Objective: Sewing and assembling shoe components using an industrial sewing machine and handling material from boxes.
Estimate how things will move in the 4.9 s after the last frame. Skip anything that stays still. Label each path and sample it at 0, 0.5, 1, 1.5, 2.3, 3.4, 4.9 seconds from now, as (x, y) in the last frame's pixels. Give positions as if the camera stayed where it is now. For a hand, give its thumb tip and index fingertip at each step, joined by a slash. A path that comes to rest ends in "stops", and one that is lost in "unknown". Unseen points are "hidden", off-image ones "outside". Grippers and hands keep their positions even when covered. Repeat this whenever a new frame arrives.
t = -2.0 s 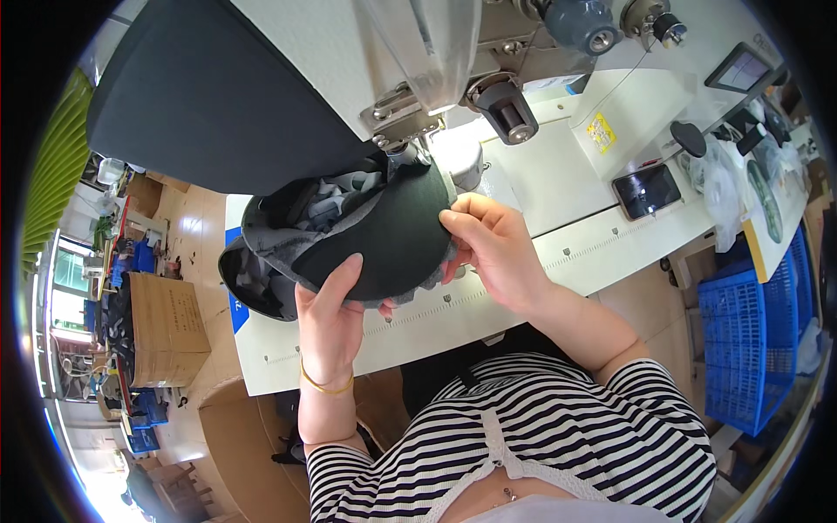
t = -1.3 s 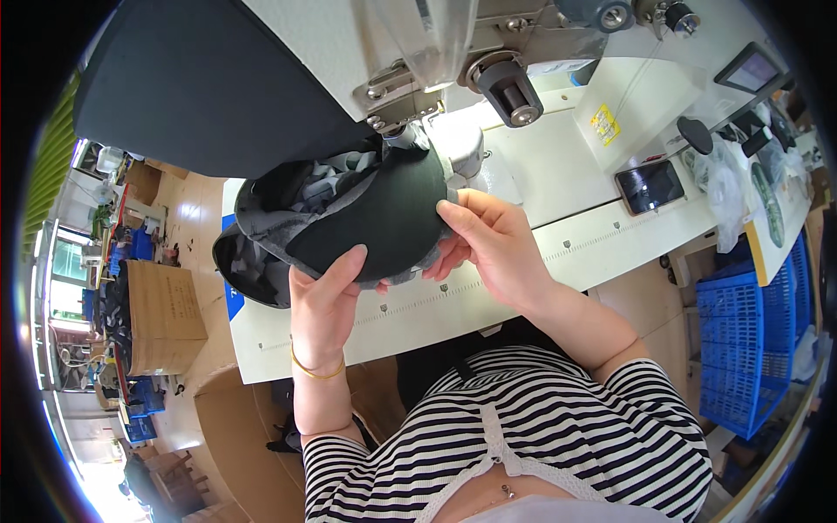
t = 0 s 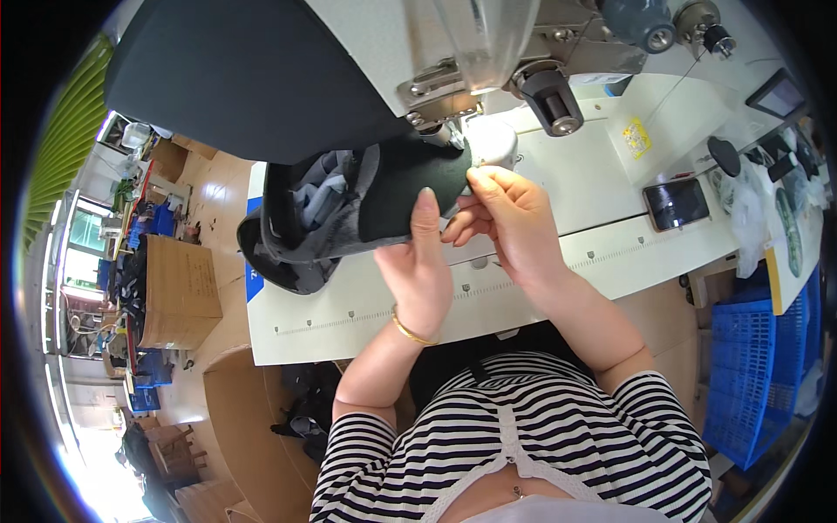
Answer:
black shoe upper with gray lining: (364, 200) (365, 218) (376, 216) (369, 221) (373, 226) (374, 208) hidden
black shoe upper with gray lining: (281, 265) (281, 265) (281, 265) (281, 265) (281, 265) (281, 265) (368, 233)
left hand: (426, 194)/(428, 180) (468, 215)/(469, 207) (312, 155)/(332, 144) (277, 154)/(297, 141) (253, 199)/(272, 180) (262, 185)/(266, 165) (353, 323)/(355, 330)
right hand: (477, 171)/(464, 197) (474, 175)/(453, 193) (443, 211)/(422, 200) (455, 194)/(436, 204) (481, 191)/(452, 199) (481, 185)/(476, 219) (426, 213)/(424, 214)

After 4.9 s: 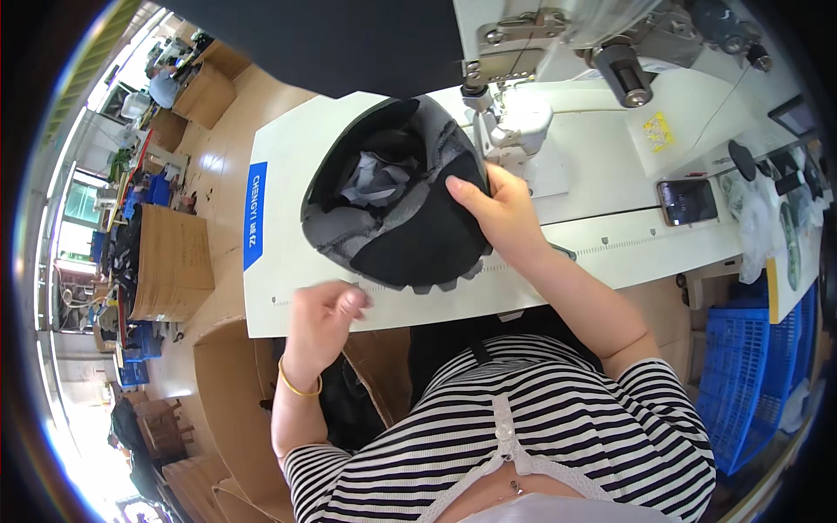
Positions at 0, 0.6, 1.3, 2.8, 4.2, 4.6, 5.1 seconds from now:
black shoe upper with gray lining: (395, 194) (386, 176) (390, 169) (376, 154) (393, 185) (381, 190) (384, 191)
left hand: (365, 293)/(364, 300) (400, 217)/(413, 186) (404, 195)/(419, 165) (453, 158)/(445, 125) (313, 125)/(351, 116) (281, 124)/(318, 110) (270, 155)/(307, 137)
right hand: (452, 181)/(448, 182) (504, 188)/(488, 210) (510, 178)/(492, 203) (515, 141)/(491, 167) (487, 179)/(462, 184) (496, 168)/(467, 176) (508, 169)/(477, 163)

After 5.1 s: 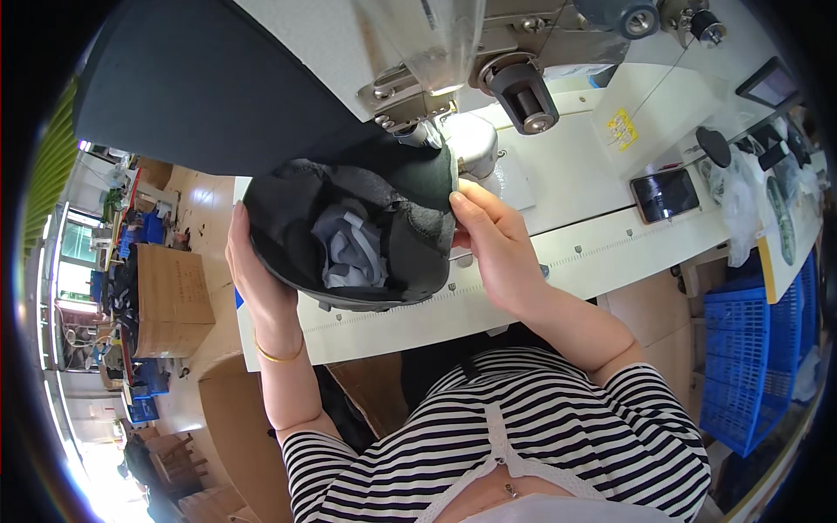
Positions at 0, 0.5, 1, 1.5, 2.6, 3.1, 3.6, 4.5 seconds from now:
left hand: (236, 211)/(268, 189) (229, 225)/(267, 198) (231, 223)/(270, 194) (246, 209)/(269, 185) (350, 469)/(357, 477) (413, 404)/(404, 413) (372, 397)/(355, 404) (196, 396)/(150, 363)
right hand: (457, 199)/(428, 197) (464, 185)/(431, 183) (473, 181)/(439, 178) (469, 185)/(437, 182) (313, 369)/(316, 367) (291, 363)/(291, 362) (290, 363)/(289, 364) (231, 341)/(217, 323)

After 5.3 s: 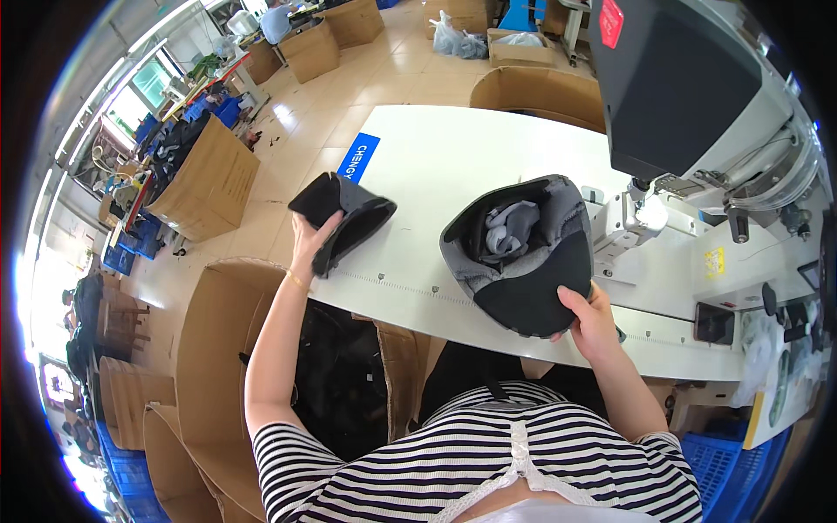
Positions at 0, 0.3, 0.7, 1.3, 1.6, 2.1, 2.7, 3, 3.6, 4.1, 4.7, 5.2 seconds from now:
black shoe upper with gray lining: (519, 255) (527, 261) (530, 271) (544, 225) (551, 226) (561, 214) (585, 203) (586, 205) (586, 207) (581, 203) (579, 190) (573, 199)
black shoe upper with gray lining: (344, 218) (392, 147) (427, 139) stops
left hand: (344, 215)/(312, 192) (389, 145)/(338, 137) (356, 136)/(345, 141) (492, 257)/(529, 259) (540, 280)/(554, 256) (570, 266)/(586, 249) (599, 255)/(615, 243) (602, 256)/(611, 237) (593, 244)/(602, 228) (590, 238)/(595, 205) (598, 221)/(604, 204) (618, 225)/(618, 224)
right hand: (564, 291)/(556, 287) (578, 296)/(568, 290) (582, 311)/(571, 298) (584, 271)/(568, 270) (601, 275)/(580, 280) (614, 248)/(594, 259) (630, 248)/(611, 262) (628, 249)/(607, 262) (630, 254)/(606, 270) (632, 242)/(607, 259) (633, 226)/(610, 241) (638, 229)/(619, 242)

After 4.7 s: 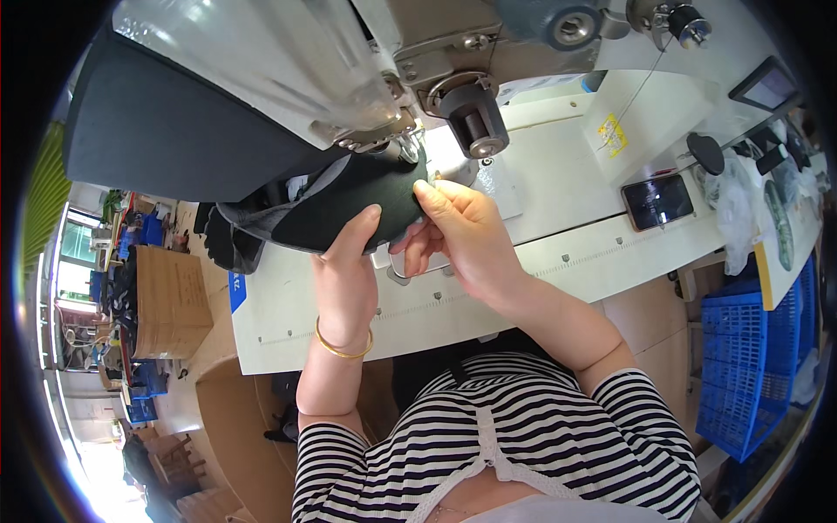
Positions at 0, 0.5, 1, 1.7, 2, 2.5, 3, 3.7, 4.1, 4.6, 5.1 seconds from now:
black shoe upper with gray lining: (327, 203) (332, 213) (338, 220) (342, 226) (336, 230) (329, 244) (328, 233) (326, 230) (313, 190) hidden hidden
left hand: (369, 216)/(370, 190) (403, 199)/(414, 191) (411, 182)/(435, 200) (269, 170)/(287, 159) (242, 181)/(265, 170) (216, 243)/(237, 215) (223, 230)/(255, 226) (232, 216)/(254, 194) (238, 121)/(245, 109) (219, 198)/(210, 201) (247, 204)/(234, 206)
right hand: (424, 186)/(407, 219) (434, 184)/(420, 213) (436, 182)/(422, 210) (409, 215)/(409, 241) (417, 205)/(420, 231) (439, 219)/(415, 232) (434, 196)/(415, 216) (430, 218)/(440, 239) (411, 244)/(395, 231) (393, 298)/(379, 293) (353, 330)/(354, 325)

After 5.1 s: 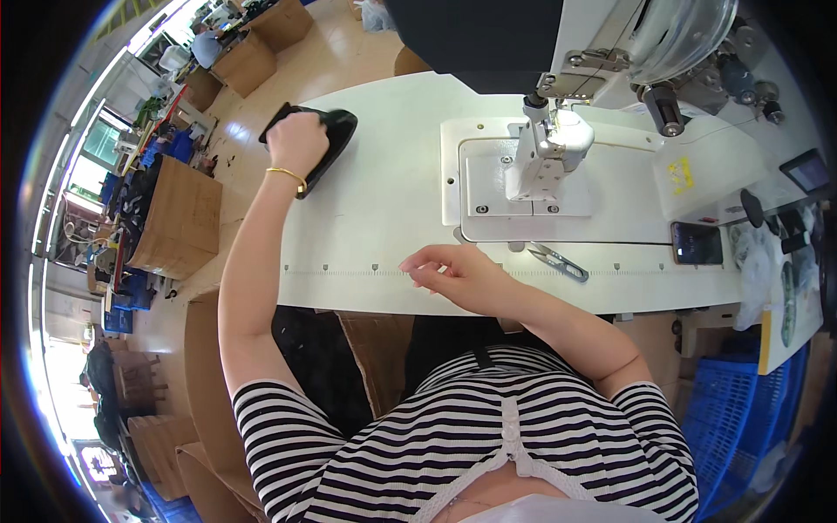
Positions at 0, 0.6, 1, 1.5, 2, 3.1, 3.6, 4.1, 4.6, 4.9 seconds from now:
black shoe upper with gray lining: (314, 144) (419, 193) (458, 169) (519, 139) (524, 139) (536, 135) (537, 126) (528, 128) (511, 140) (494, 156)
left hand: (326, 125)/(311, 123) (403, 249)/(416, 225) (436, 247)/(449, 205) (457, 199)/(474, 168) (452, 191)/(467, 170) (462, 189)/(473, 149) (475, 167)/(484, 136) (497, 164)/(505, 151) (517, 152)/(529, 162) (546, 182)/(549, 185)
right hand: (419, 272)/(414, 270) (472, 212)/(468, 218) (523, 217)/(509, 233) (551, 185)/(535, 208) (546, 188)/(525, 204) (548, 182)/(530, 205) (552, 162)/(528, 182) (552, 159)/(531, 180) (552, 158)/(534, 173) (561, 162)/(539, 168)

